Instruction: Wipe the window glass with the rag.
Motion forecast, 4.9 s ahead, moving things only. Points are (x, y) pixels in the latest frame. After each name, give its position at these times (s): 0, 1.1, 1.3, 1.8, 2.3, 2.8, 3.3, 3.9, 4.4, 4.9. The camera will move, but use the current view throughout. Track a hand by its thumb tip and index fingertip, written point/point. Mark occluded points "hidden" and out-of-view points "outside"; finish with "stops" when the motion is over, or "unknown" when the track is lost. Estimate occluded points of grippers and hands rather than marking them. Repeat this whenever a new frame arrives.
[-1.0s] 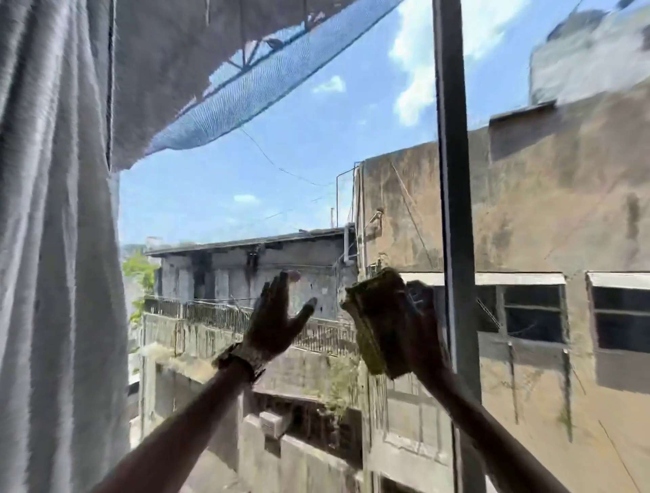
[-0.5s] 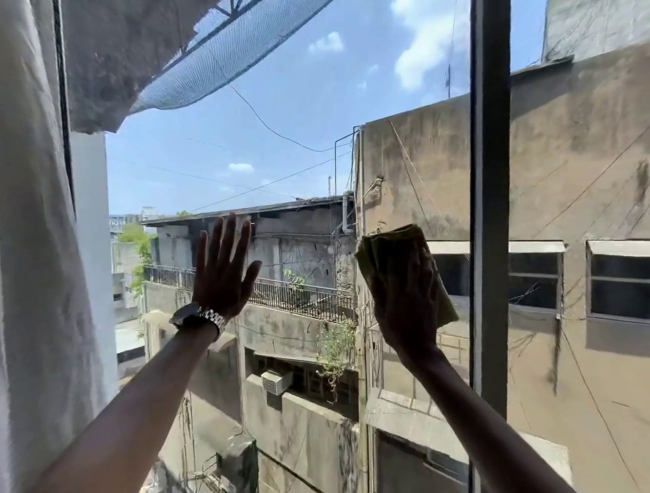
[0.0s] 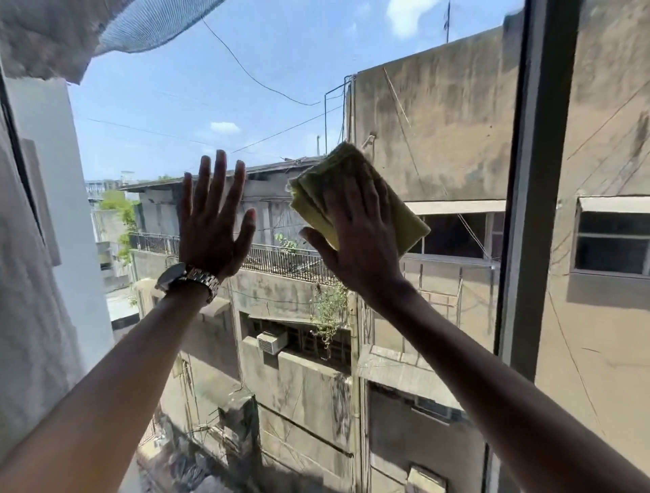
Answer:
yellow-green rag: (355, 205) (359, 212) (345, 278) (390, 208) (367, 291) (387, 244) (401, 338) (341, 183) (343, 373) (377, 191)
left hand: (250, 208)/(236, 161) (260, 222)/(235, 174) (260, 222)/(235, 174) (249, 214)/(234, 173) (259, 224)/(235, 180) (254, 223)/(230, 179) (251, 221)/(232, 179) stops
right hand: (305, 225)/(330, 180) (299, 237)/(324, 182) (302, 327)/(302, 269) (331, 244)/(358, 179) (330, 333)/(333, 274) (340, 269)/(371, 213) (355, 364)/(377, 307) (294, 182)/(338, 132) (317, 400)/(313, 349) (338, 179)/(368, 132)

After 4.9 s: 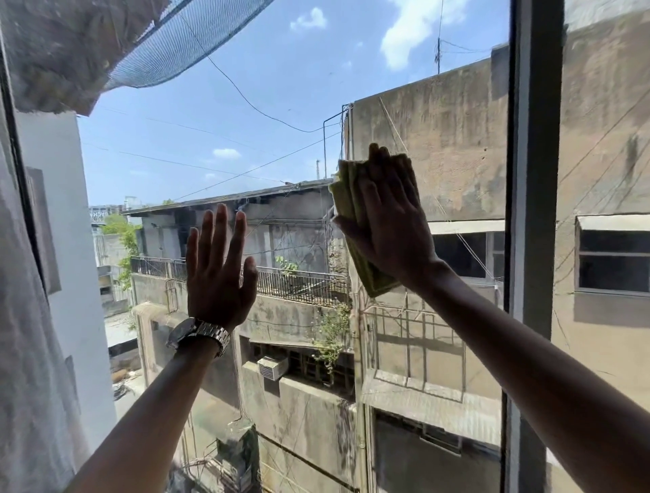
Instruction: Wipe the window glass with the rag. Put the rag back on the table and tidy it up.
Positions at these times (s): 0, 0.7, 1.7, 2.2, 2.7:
yellow-green rag: (375, 222) (401, 355) (331, 320) (363, 362) outside
left hand: (246, 254)/(233, 213) (242, 254)/(233, 214) (265, 262)/(242, 230) (344, 359)/(318, 341) outside
right hand: (337, 211)/(365, 166) (370, 372)/(363, 319) (325, 307)/(317, 268) (392, 355)/(402, 332) outside

